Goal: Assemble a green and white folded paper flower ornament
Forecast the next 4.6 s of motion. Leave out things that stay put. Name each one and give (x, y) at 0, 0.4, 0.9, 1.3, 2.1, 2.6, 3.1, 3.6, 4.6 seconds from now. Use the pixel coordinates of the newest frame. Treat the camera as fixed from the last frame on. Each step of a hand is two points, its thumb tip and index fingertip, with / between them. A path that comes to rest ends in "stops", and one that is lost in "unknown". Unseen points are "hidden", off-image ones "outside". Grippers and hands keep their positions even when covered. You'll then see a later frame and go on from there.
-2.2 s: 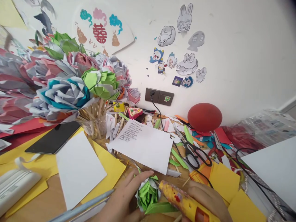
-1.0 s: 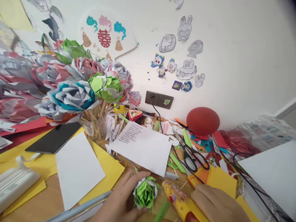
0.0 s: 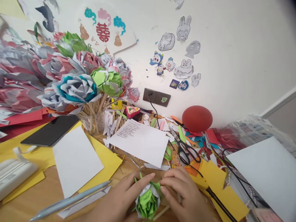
green and white paper flower: (148, 200) (148, 201) (148, 201) (148, 203) (149, 207) (148, 209) (148, 211) (148, 211) (145, 207)
left hand: (135, 207)/(154, 176) (137, 208)/(154, 176) (138, 208)/(154, 176) (141, 209)/(154, 177) (138, 216)/(155, 179) (139, 218)/(154, 180) (139, 221)/(155, 181) (143, 221)/(156, 183) (141, 214)/(152, 177)
right hand: (163, 187)/(159, 188) (163, 187)/(159, 190) (162, 188)/(159, 189) (161, 188)/(157, 191) (158, 191)/(157, 191) (158, 194)/(157, 195) (162, 202)/(155, 195) (162, 206)/(153, 197) outside/(151, 187)

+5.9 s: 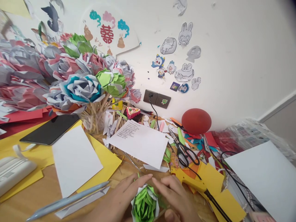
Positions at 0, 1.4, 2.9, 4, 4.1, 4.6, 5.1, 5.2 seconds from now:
green and white paper flower: (145, 204) (145, 203) (149, 191) (157, 220) (156, 218) outside outside outside
left hand: (142, 221)/(149, 175) (146, 221)/(151, 181) (153, 206)/(153, 178) (151, 200)/(153, 189) (152, 203)/(151, 192) (151, 208)/(157, 198) outside outside
right hand: outside/(152, 179) outside/(151, 189) (185, 175)/(176, 169) (170, 210)/(166, 197) (167, 206)/(164, 194) (164, 216)/(159, 204) outside outside

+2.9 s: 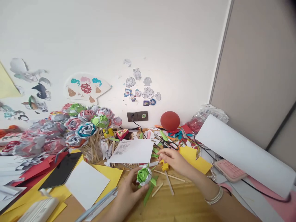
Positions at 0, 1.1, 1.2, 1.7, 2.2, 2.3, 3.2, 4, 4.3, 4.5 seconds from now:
green and white paper flower: (144, 177) (150, 188) (150, 188) (149, 195) (150, 210) (150, 212) (151, 215) (148, 184) (144, 186) (145, 187)
left hand: (147, 184)/(145, 169) (143, 178)/(146, 175) (145, 180)/(146, 178) (145, 183)/(148, 178) (151, 190)/(148, 195) (152, 191)/(148, 195) (151, 199)/(149, 200) (152, 201)/(147, 170) (150, 192)/(147, 173) (151, 193)/(149, 176)
right hand: (159, 155)/(156, 156) (153, 176)/(153, 174) (153, 176)/(152, 174) (151, 182)/(147, 177) (150, 195)/(150, 190) (150, 199)/(152, 193) (153, 199)/(155, 197) (152, 173)/(156, 176) (149, 179)/(152, 181) (149, 178)/(152, 180)

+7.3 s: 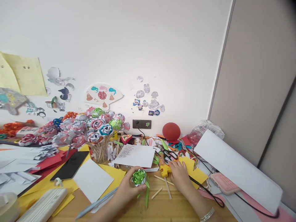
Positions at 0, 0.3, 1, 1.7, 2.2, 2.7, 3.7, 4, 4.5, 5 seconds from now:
green and white paper flower: (139, 178) (140, 179) (135, 174) (147, 200) (149, 205) (152, 206) (148, 188) (149, 189) (144, 180) (143, 183)
yellow hot glue gun: (165, 168) (166, 168) (164, 173) (170, 176) stops
left hand: (146, 185)/(143, 171) (144, 185)/(145, 170) (139, 173)/(138, 167) (148, 182)/(151, 185) (151, 189)/(150, 190) (150, 192)/(147, 195) (149, 193)/(151, 177) (144, 193)/(152, 178) (142, 186)/(146, 173) (144, 187)/(147, 174)
right hand: (175, 172)/(167, 164) (173, 170)/(169, 165) (168, 176)/(166, 164) (151, 187)/(152, 189) (151, 191)/(151, 190) (152, 192)/(151, 193) (153, 183)/(154, 183) (154, 182)/(152, 183) (154, 179)/(149, 174) (152, 179)/(148, 179)

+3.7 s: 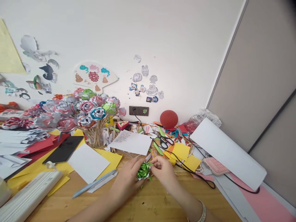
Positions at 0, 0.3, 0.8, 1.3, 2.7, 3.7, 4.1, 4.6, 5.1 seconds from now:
green and white paper flower: (144, 171) (144, 172) (140, 164) (139, 167) (143, 171) (141, 175) (142, 173) (143, 173) (140, 167)
left hand: (145, 175)/(147, 161) (140, 175)/(147, 162) (138, 169)/(142, 157) (140, 170)/(143, 158) (144, 176)/(146, 162) (146, 183)/(147, 176) (146, 182)/(147, 166) (146, 181)/(149, 166) (142, 173)/(144, 159)
right hand: (149, 167)/(150, 166) (150, 166)/(147, 166) (150, 163)/(145, 159) (148, 164)/(144, 163) (149, 163)/(150, 170) (147, 173)/(148, 168) (148, 171)/(148, 166) (149, 166)/(148, 165) (148, 166)/(146, 161)

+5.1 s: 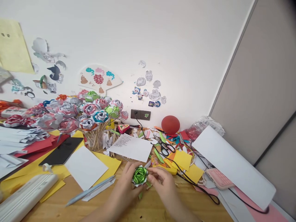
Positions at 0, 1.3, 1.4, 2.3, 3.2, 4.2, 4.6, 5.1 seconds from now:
green and white paper flower: (140, 176) (145, 179) (151, 183) (146, 196) (146, 190) (141, 179) (139, 175) (139, 176)
left hand: (142, 182)/(144, 167) (147, 188)/(147, 170) (147, 182)/(146, 179) (146, 183)/(142, 184) (140, 177)/(145, 180) (143, 187)/(146, 168) (144, 181)/(144, 164) (146, 183)/(144, 165)
right hand: (148, 175)/(147, 169) (154, 167)/(153, 170) (153, 168)/(153, 171) (146, 186)/(147, 182) (149, 180)/(148, 181) (147, 171)/(145, 171) (149, 174)/(143, 167) (150, 176)/(144, 173)

